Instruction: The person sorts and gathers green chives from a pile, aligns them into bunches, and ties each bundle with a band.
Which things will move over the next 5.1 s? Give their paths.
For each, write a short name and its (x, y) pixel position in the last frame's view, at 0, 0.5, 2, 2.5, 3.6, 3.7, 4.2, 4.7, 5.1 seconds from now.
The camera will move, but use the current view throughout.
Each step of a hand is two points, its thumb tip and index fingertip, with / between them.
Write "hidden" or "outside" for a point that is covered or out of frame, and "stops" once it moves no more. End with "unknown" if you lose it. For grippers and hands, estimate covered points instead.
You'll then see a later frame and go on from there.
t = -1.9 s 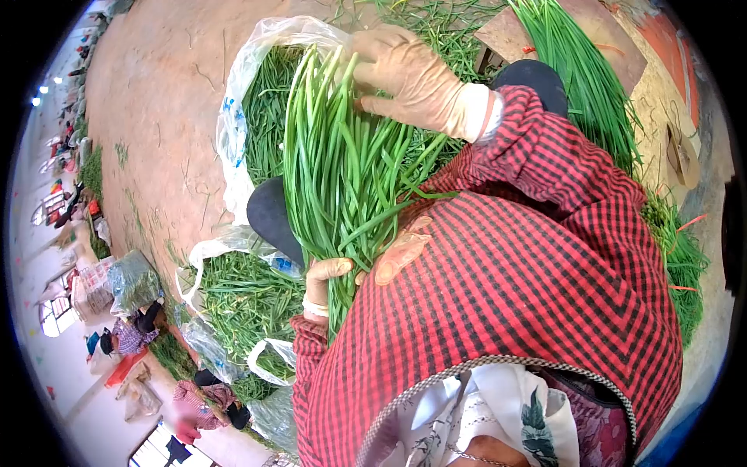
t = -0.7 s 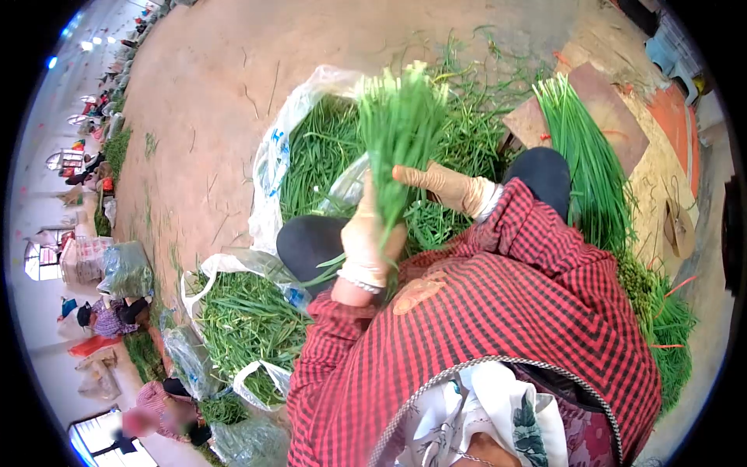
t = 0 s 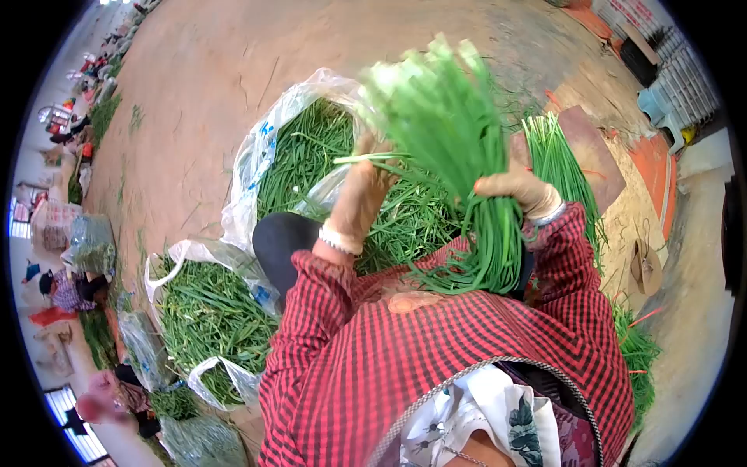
bunch of green chives: (461, 158) (426, 192) (424, 208) (421, 210) (392, 195) (351, 171) (339, 176) (318, 163) (306, 185)
left hand: (357, 159)/(383, 135) (339, 140)/(357, 119) (377, 144)/(385, 112) (379, 153)/(396, 127) (326, 119)/(330, 97) (278, 105)/(278, 82) (250, 100)/(257, 76) (248, 120)/(247, 98) (216, 152)/(214, 125)
right hand: (480, 182)/(458, 159) (429, 158)/(412, 136) (385, 131)/(375, 116) (346, 113)/(340, 103) (393, 196)/(379, 129) (424, 218)/(404, 152) (341, 156)/(308, 141) (379, 191)/(372, 183) (430, 154)/(431, 146)

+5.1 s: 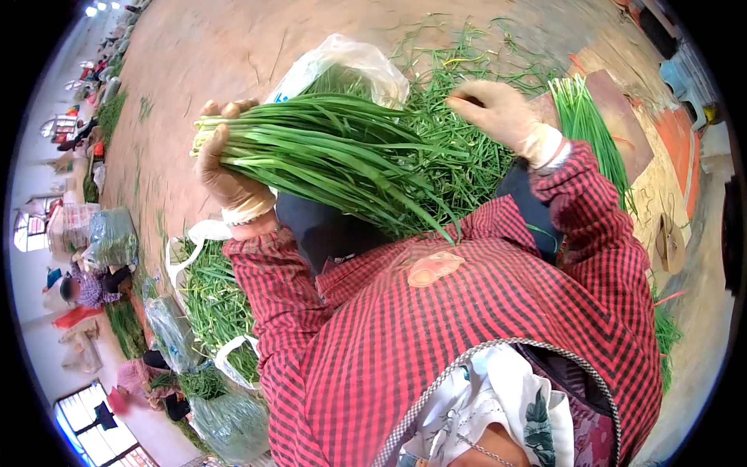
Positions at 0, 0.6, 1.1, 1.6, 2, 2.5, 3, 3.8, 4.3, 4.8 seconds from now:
bunch of green chives: (321, 154) (352, 170) (436, 108) (565, 141) (630, 192) (619, 193) (615, 188) (604, 184) (602, 183) (634, 217)
left hand: (220, 130)/(216, 103) (314, 119)/(312, 95) (413, 16)/outside (451, 161)/(453, 147) (443, 121)/(444, 117) (562, 156)/(561, 146) (540, 149)/(527, 149) (435, 165)/(424, 139) (526, 185)/(516, 191) (444, 161)/(436, 155)
right hand: (454, 116)/(454, 108) (434, 70)/(422, 50) (409, 114)/(402, 31) (651, 108)/(632, 82) (711, 186)/(702, 163) (707, 191)/(697, 160) (696, 182)/(689, 153) (687, 187)/(679, 164) (686, 178)/(677, 159) (706, 184)/(694, 166)

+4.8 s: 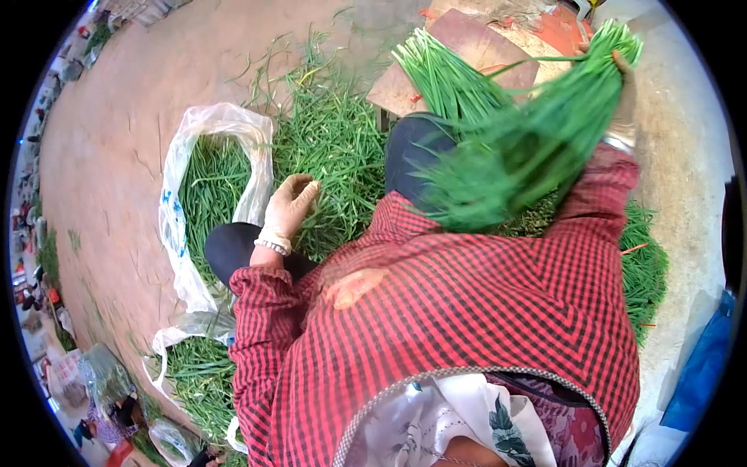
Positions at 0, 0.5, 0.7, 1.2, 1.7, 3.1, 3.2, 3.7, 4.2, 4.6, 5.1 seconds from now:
bunch of green chives: (543, 134) (471, 93) (459, 82) (465, 73) (456, 81) (456, 81) (456, 81) (456, 81) (456, 81) (456, 81) (465, 86)
red tie band: (495, 69) (495, 69) (495, 69) (486, 44) (496, 56) (491, 52) (490, 52) (493, 52) (393, 88) (427, 90) (445, 91)
left hand: (316, 184)/(311, 179) (415, 109)/(411, 102) (433, 83)/(431, 76) (477, 55)/(465, 33) (408, 52)/(402, 46) (403, 22)/(400, 29) (354, 8)/(354, 12) (430, 96)/(422, 86) (393, 75)/(393, 73) (429, 66)/(435, 67) (441, 76)/(445, 80)
right hand: (615, 55)/(591, 44) (451, 51)/(470, 29) (436, 52)/(462, 30) (484, 46)/(479, 43) (486, 61)/(492, 62) (483, 53)/(482, 55) (482, 53)/(482, 55) (487, 48)/(486, 51) (478, 50)/(474, 51) (481, 45)/(478, 46) (439, 59)/(439, 55)

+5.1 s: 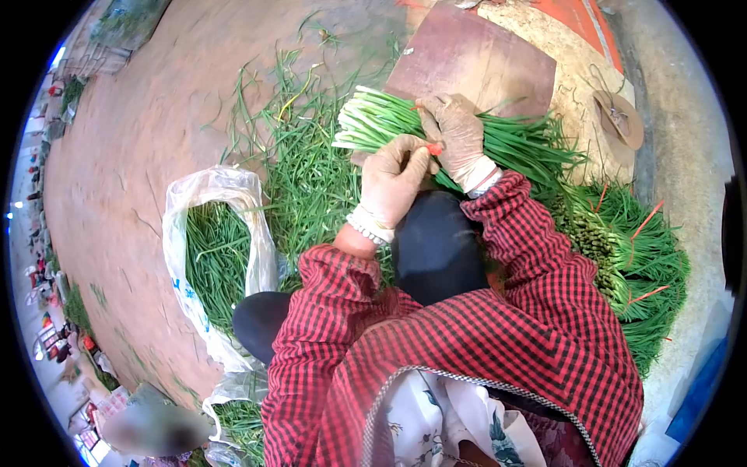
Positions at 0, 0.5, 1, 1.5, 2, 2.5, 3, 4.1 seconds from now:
bunch of green chives: (455, 138) (460, 146) (458, 142) (444, 140) (443, 133) (484, 130) (478, 131) (501, 71)
red tie band: (432, 148) (432, 139) (431, 132) (421, 124) (428, 111) (461, 87) (436, 131) (414, 117)
left hand: (424, 148)/(430, 149) (428, 145)/(433, 148) (425, 138)/(430, 142) (417, 130)/(419, 136) (424, 127)/(424, 138) (408, 113)/(395, 106) (432, 161)/(409, 104) (454, 157)/(418, 68)
right hand: (420, 112)/(420, 104) (430, 135)/(419, 115) (433, 128)/(422, 113) (430, 134)/(420, 109) (434, 114)/(430, 113) (472, 83)/(458, 82) (441, 127)/(439, 132) (436, 138)/(433, 120)

